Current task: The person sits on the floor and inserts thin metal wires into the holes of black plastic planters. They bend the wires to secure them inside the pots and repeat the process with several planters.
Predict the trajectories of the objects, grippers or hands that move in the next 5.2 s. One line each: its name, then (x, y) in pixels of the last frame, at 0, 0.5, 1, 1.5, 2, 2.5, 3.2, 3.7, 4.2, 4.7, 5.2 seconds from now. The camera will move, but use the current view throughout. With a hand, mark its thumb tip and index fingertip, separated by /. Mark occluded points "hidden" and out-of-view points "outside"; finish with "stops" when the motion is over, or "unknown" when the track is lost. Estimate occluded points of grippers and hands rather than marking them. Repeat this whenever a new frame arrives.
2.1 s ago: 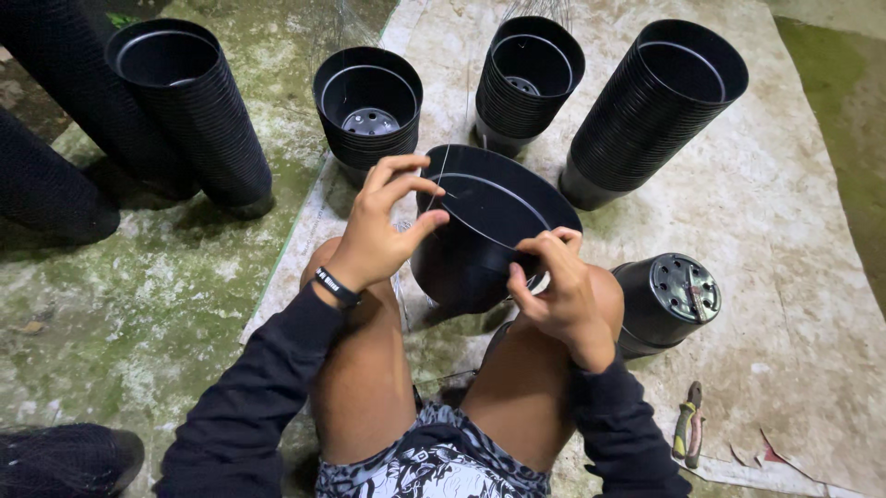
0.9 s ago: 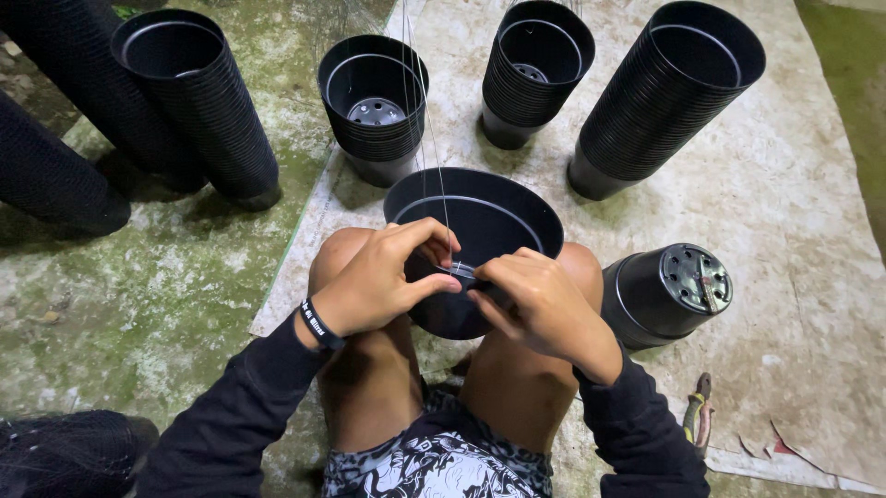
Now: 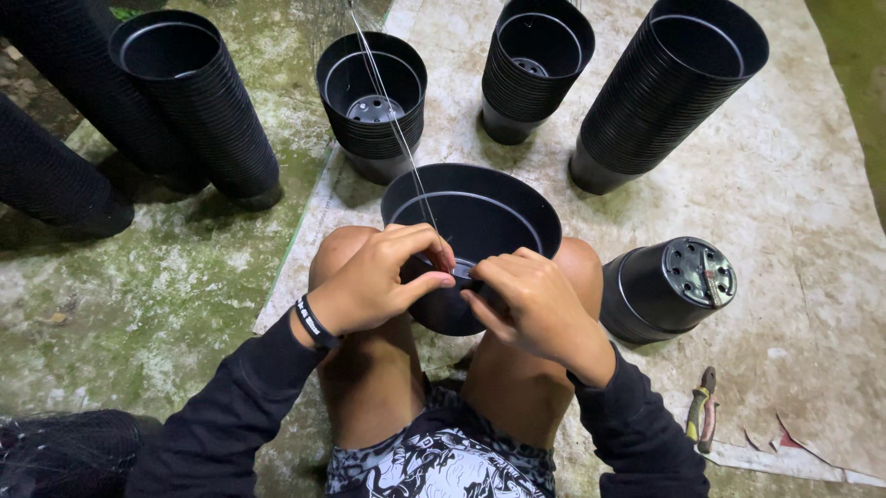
black plastic planter: (469, 242) (471, 241) (470, 240) (473, 241) (464, 245) (460, 244) (462, 249) (467, 247) (465, 244) (474, 240) (519, 144)
thin metal wire hanger: (397, 131) (405, 129) (370, 142) (365, 138) (373, 132) (413, 129) (411, 120) (384, 116) (381, 137) (368, 137) (478, 43)
left hand: (450, 282)/(442, 266) (451, 279)/(448, 265) (446, 286)/(448, 279) (458, 278)/(455, 273) (450, 279)/(454, 264) (451, 278)/(456, 270) (449, 289)/(467, 277) (448, 288)/(460, 277) (446, 282)/(461, 265) (459, 280)/(458, 275) (478, 173)/(469, 168)
right hand: (467, 299)/(484, 288) (466, 298)/(479, 288) (466, 302)/(477, 292) (473, 297)/(482, 282) (439, 239)/(441, 244) (475, 235)/(471, 243) (462, 211)/(459, 218) (447, 210)/(444, 216) (492, 313)/(485, 269) (512, 306)/(531, 291) (512, 225)/(507, 207)

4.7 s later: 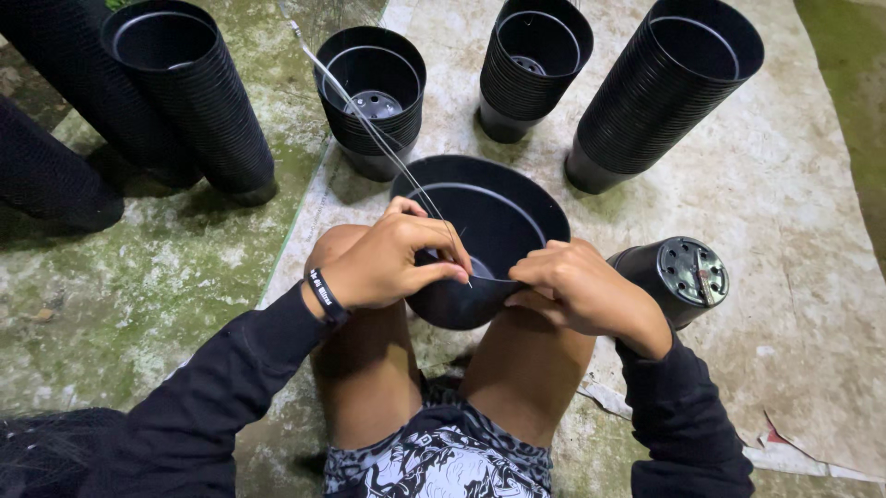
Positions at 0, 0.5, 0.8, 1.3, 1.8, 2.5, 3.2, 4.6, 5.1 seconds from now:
black plastic planter: (478, 239) (522, 144) (587, 105) (635, 97) (617, 93) (512, 216) (560, 296) (500, 231) (503, 231)
thin metal wire hanger: (374, 134) (484, 42) (503, 48) (511, 44) (496, 36) (600, 29) (726, 163) (629, 97) (606, 101)
left hand: (463, 279)/(461, 274) (481, 172)/(473, 166) (508, 130)/(502, 127) (532, 119)/(536, 110) (521, 117)/(517, 106) (452, 128)/(463, 111) (470, 241)/(461, 233) (515, 257)/(513, 251) (517, 266)/(517, 262)
right hand: (515, 305)/(533, 290) (514, 224)/(510, 206) (534, 192)/(533, 187) (559, 173)/(557, 175) (538, 172)/(540, 175) (583, 257)/(594, 229) (670, 191)/(650, 183) (543, 218)/(538, 222) (535, 219)/(531, 236)

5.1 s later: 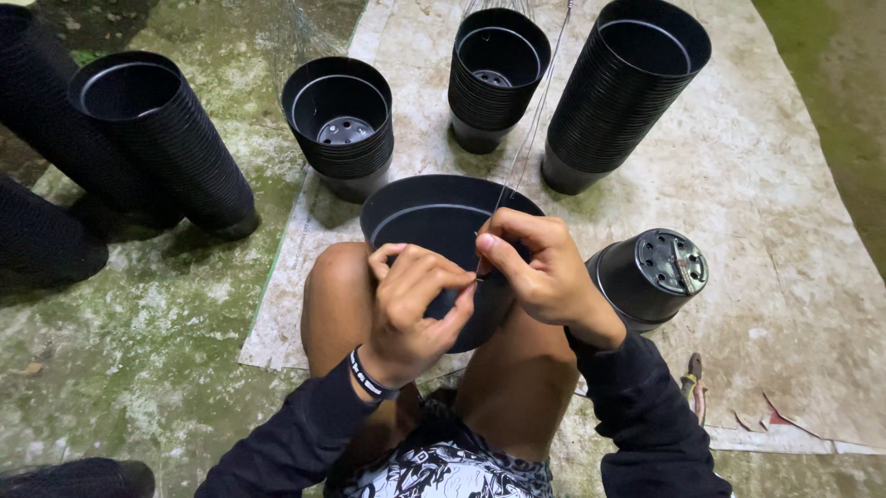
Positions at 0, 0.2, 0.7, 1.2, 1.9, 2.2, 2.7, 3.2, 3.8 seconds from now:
black plastic planter: (453, 256) (453, 254) (451, 255) (449, 259) (455, 256) (489, 169) (532, 97) (557, 95) (447, 238)
thin metal wire hanger: (533, 125) (540, 123) (504, 122) (506, 131) (510, 138) (520, 86) (542, 49) (526, 73) (292, 105)
left hand: (471, 288)/(468, 285) (471, 294)/(474, 284) (467, 297)/(474, 288) (461, 290)/(462, 265) (470, 299)/(463, 297) (457, 207)/(446, 204) (464, 134)/(446, 120) (481, 122)/(473, 116) (395, 186)/(407, 172)
right hand: (482, 241)/(481, 257) (490, 243)/(487, 260) (469, 229)/(478, 251) (471, 234)/(479, 249) (514, 322)/(516, 300) (492, 251)/(500, 234) (490, 174)/(497, 178) (504, 173)/(505, 174) (538, 301)/(519, 246)

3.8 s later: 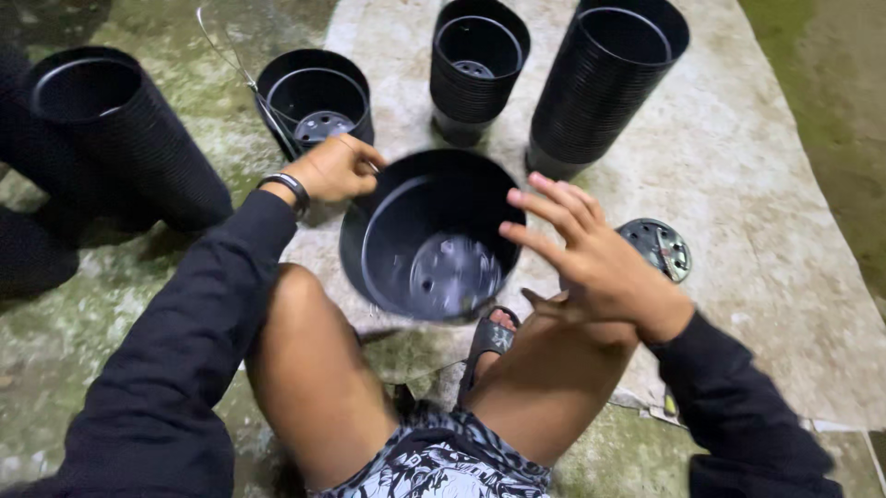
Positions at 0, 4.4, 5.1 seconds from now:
black plastic planter: (432, 235) (319, 110) (304, 89)
thin metal wire hanger: hidden (374, 255) (379, 205)
left hand: (375, 183)/(388, 168) (328, 97)/(312, 93) (366, 217)/(369, 199)
right hand: (526, 299)/(505, 243) (372, 297)/(376, 295) (395, 203)/(397, 214)

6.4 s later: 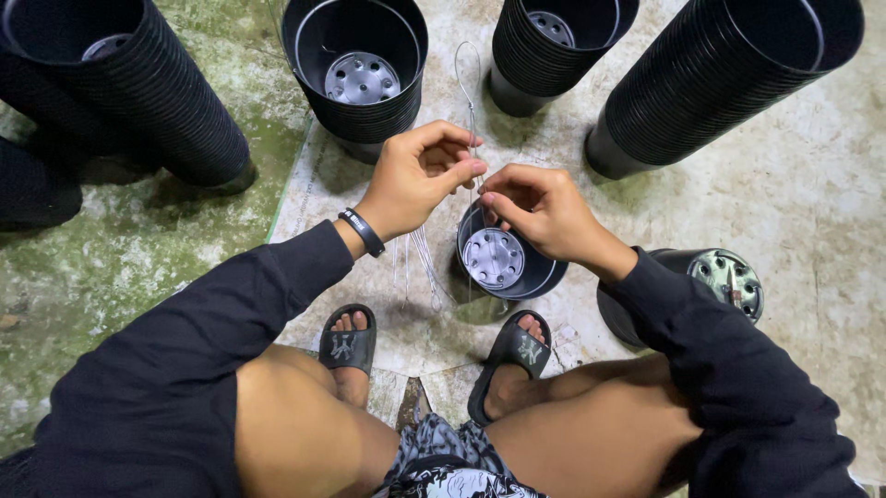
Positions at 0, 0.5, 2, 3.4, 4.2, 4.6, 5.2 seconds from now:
thin metal wire hanger: (475, 163) (473, 172) (474, 187) (441, 154) (491, 194) (505, 203) (505, 207)
left hand: (479, 167)/(478, 147) (477, 178)/(485, 161) (475, 191)/(495, 176) (443, 134)/(457, 127) (476, 188)/(479, 184) (494, 222)/(497, 218) (493, 219)/(489, 213)
right hand: (489, 200)/(483, 200) (494, 208)/(492, 212) (497, 219)/(488, 221) (511, 204)/(509, 213) (511, 203)/(503, 204) (507, 205)/(503, 200) (512, 206)/(512, 201)

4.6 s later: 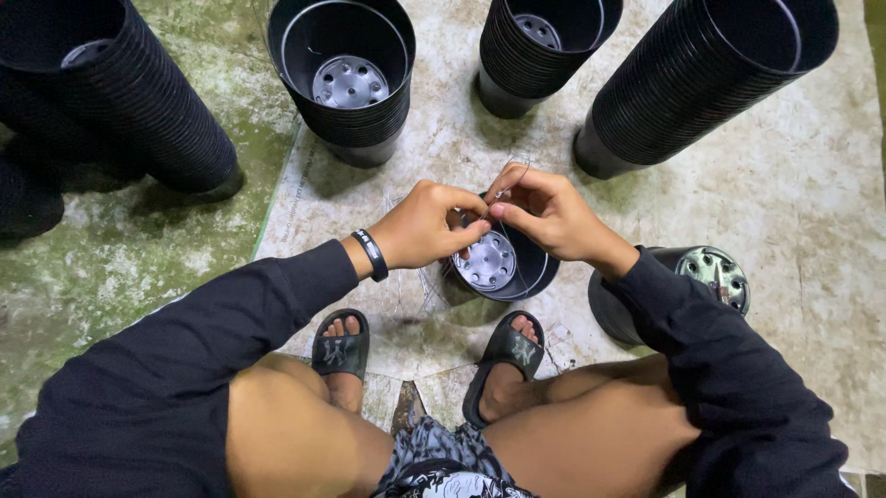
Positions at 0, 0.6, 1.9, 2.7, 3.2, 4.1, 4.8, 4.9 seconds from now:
thin metal wire hanger: (494, 208) (494, 211) (602, 159) (572, 150) (499, 168) (395, 138) (580, 101) (619, 110)
left hand: (484, 226)/(486, 222) (483, 224)/(478, 217) (417, 200)/(398, 219) (424, 193)/(414, 181) (483, 167)/(493, 143) (374, 98)/(370, 104) (474, 222)/(485, 209) (476, 292)/(496, 270)
right hand: (496, 210)/(492, 204) (501, 210)/(502, 205) (642, 140)/(638, 151) (619, 130)/(614, 142) (502, 162)/(502, 151) (519, 252)/(531, 249) (595, 170)/(589, 177) (613, 156)/(605, 162)

